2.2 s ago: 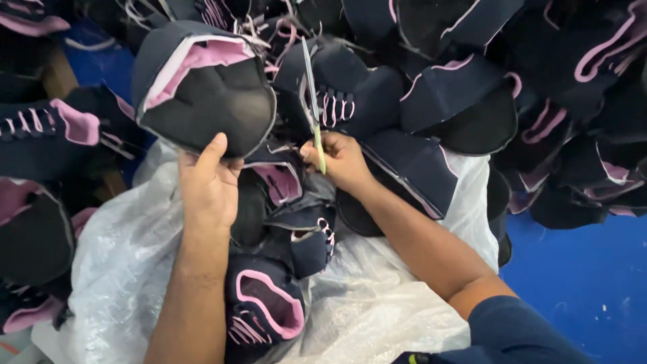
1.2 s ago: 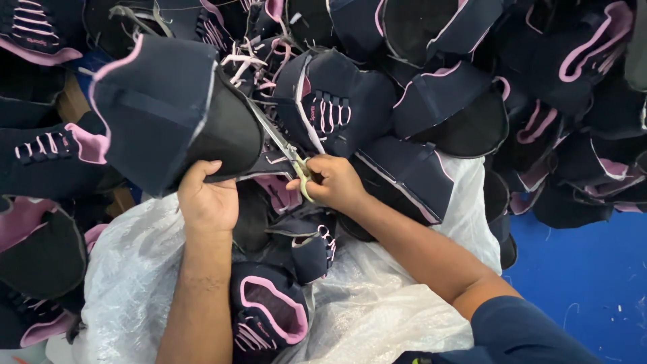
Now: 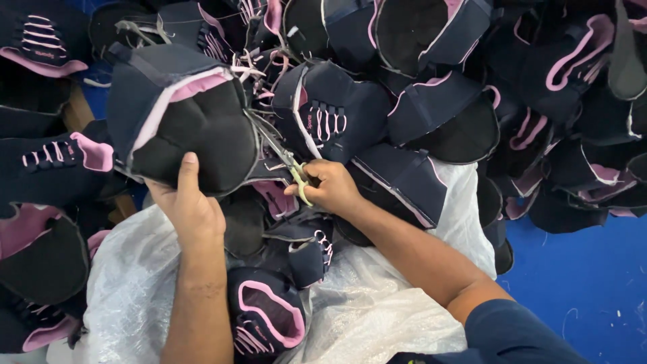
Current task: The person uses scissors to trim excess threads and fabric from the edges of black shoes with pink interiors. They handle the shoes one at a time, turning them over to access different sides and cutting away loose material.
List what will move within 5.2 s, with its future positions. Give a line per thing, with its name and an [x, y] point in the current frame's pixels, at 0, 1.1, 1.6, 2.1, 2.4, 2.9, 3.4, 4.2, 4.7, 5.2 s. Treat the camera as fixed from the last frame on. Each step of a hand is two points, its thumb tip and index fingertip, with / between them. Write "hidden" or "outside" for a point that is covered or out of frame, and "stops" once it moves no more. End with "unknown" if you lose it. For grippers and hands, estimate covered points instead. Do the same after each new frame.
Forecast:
scissors with pale yellow handles: [288, 160] [303, 195] [328, 200] [337, 187] [314, 168] [325, 180] [317, 201] [317, 184] [312, 195] [307, 195]
dark shoe upper with pink lining: [184, 119] [228, 181] [252, 175] [254, 195] [207, 225] [217, 206] [216, 225] [240, 216] [220, 221] [231, 217]
left hand: [194, 158]/[157, 139] [187, 213]/[183, 163] [216, 190]/[202, 150] [221, 181]/[208, 169] [155, 167]/[183, 145] [161, 192]/[158, 192] [171, 206]/[169, 202] [196, 202]/[194, 190] [170, 208]/[174, 206] [193, 194]/[190, 191]
right hand: [296, 191]/[305, 183] [302, 191]/[306, 183] [319, 200]/[321, 187] [341, 200]/[348, 189] [342, 188]/[338, 173] [348, 220]/[332, 204] [347, 232]/[338, 224] [329, 212]/[331, 204] [333, 230]/[331, 210] [323, 218]/[336, 203]

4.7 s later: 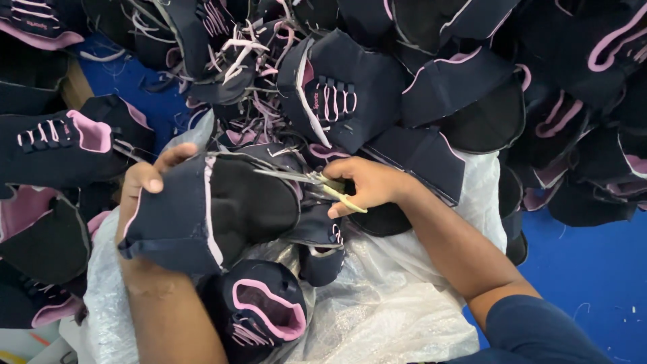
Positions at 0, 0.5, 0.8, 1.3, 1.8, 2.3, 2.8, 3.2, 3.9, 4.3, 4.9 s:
dark shoe upper with pink lining: [210, 210] [222, 207] [223, 213] [240, 213] [255, 211] [262, 210] [255, 226] [260, 251] [284, 237] [266, 242] [237, 198]
left hand: [154, 197]/[159, 194] [178, 182]/[175, 178] [165, 177]/[198, 154] [210, 183]/[200, 152] [228, 174]/[230, 143] [228, 173]/[231, 148] [235, 169]/[252, 164] [239, 164]/[235, 153] [283, 207]/[275, 172] [263, 210]/[274, 181] [210, 171]/[203, 142]
right hand: [334, 218]/[332, 195] [324, 205]/[338, 188] [323, 202]/[339, 182] [328, 188]/[336, 175] [333, 190]/[335, 174] [326, 191]/[330, 179] [317, 196]/[332, 185] [317, 212]/[335, 189] [320, 206]/[336, 183] [318, 203]/[338, 184] [315, 202]/[333, 190]

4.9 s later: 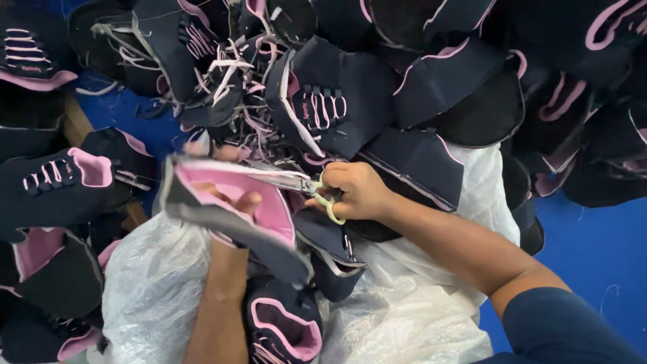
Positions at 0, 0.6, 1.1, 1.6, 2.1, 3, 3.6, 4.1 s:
scissors with pale yellow handles: [305, 185] [310, 195] [299, 187] [315, 207] [294, 191] [297, 189] [312, 204] [293, 189]
dark shoe upper with pink lining: [235, 212] [236, 168] [197, 193] [248, 217] [208, 168] [184, 190] [259, 181] [187, 185]
dark shoe upper with pink lining and white label: hidden [387, 198] [400, 159] [401, 162] [401, 164] [403, 160] stops
left hand: [204, 189]/[196, 161] [217, 185]/[176, 151] [206, 197]/[167, 177] [190, 195]/[207, 177] [189, 185]/[205, 164] [182, 171]/[173, 155] [223, 178]/[228, 166] [207, 175]/[240, 156]
right hand: [312, 209]/[329, 195] [314, 193]/[318, 189] [310, 213]/[323, 201] [307, 220]/[318, 193] [301, 223]/[321, 206] [304, 223]/[316, 207] [304, 211]/[308, 199] [299, 216]/[321, 208]

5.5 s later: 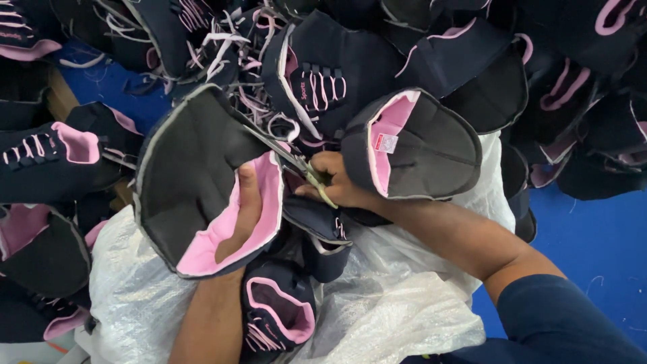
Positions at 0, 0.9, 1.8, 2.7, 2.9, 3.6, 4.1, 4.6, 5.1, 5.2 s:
scissors with pale yellow handles: [301, 166] [301, 161] [298, 154] [301, 149] [306, 150] [315, 147] [319, 133] [300, 151] [298, 146] [298, 145]
dark shoe upper with pink lining: [207, 184] [234, 195] [150, 157] [218, 163] [205, 155] [232, 158] [298, 156] [240, 181] [230, 174] [230, 173]
left hand: [243, 169]/[290, 149] [229, 160]/[226, 142] [212, 157]/[251, 155] [241, 154]/[269, 147] [256, 158]/[281, 153] [285, 171]/[303, 173] [301, 195]/[258, 144] [203, 199]/[222, 141] [183, 168]/[205, 141] [183, 168]/[205, 140]
right hand: [299, 197]/[321, 182] [303, 195]/[321, 170] [297, 197]/[320, 170] [299, 184]/[322, 169] [301, 177]/[323, 169] [308, 174]/[317, 167] [313, 166]/[314, 163] [309, 186]/[319, 169] [317, 184]/[323, 153] [314, 182]/[320, 152]

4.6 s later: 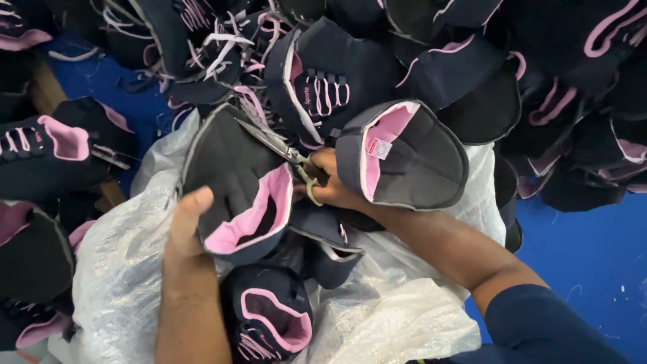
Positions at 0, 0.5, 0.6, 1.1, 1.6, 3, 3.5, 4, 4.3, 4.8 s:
scissors with pale yellow handles: [294, 156] [294, 150] [294, 150] [295, 146] [297, 144] [299, 147] [300, 150] [304, 151] [304, 147] [314, 133]
dark shoe upper with pink lining: [239, 184] [223, 177] [223, 176] [226, 177] [231, 174] [234, 184] [233, 192] [229, 201] [220, 204] [260, 205]
dark shoe upper with pink lining and white label: [400, 155] [413, 148] [413, 151] [413, 150] [413, 149] [418, 147] stops
left hand: [202, 201]/[220, 143] [175, 170]/[198, 143] [175, 170]/[198, 141] [178, 167]/[203, 141] [180, 166]/[206, 139] [181, 166]/[202, 142] [184, 166]/[209, 145] [180, 160]/[227, 144] [172, 160]/[222, 147] [226, 155]/[275, 164]
right hand: [303, 190]/[313, 174] [312, 189]/[318, 158] [309, 187]/[316, 158] [301, 184]/[318, 156] [314, 178]/[317, 159] [307, 181]/[319, 153] [302, 184]/[320, 159] [302, 181]/[322, 159] [306, 164]/[328, 162] [312, 168]/[314, 169]

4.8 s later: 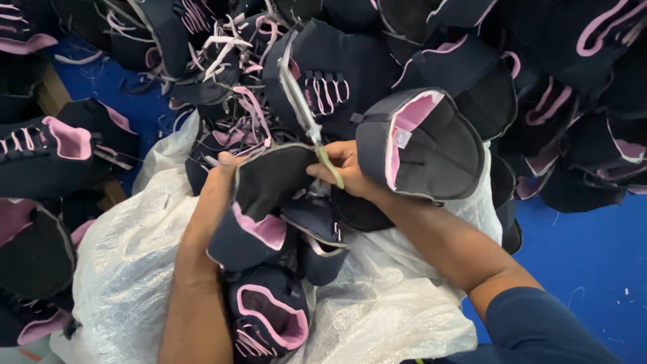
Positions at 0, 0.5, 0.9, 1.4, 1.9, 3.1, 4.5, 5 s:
scissors with pale yellow handles: [314, 133] [337, 109] [324, 110] [309, 135] [307, 133] [313, 140] [312, 140] [307, 146]
dark shoe upper with pink lining: [259, 204] [261, 140] [246, 131] [178, 116] [171, 119] [174, 119] [194, 117] [206, 131]
left hand: [226, 153]/[274, 164] [241, 172]/[256, 156] [256, 177]/[238, 146] [214, 175]/[170, 133] [205, 174]/[162, 136] [184, 190]/[138, 124] [198, 180]/[167, 131] [192, 195]/[168, 137]
right hand: [312, 168]/[314, 169] [324, 143]/[327, 150] [318, 149]/[315, 150] [298, 179]/[325, 160] [296, 179]/[326, 162] [298, 177]/[328, 165] [307, 169]/[319, 171] [300, 183]/[327, 165]

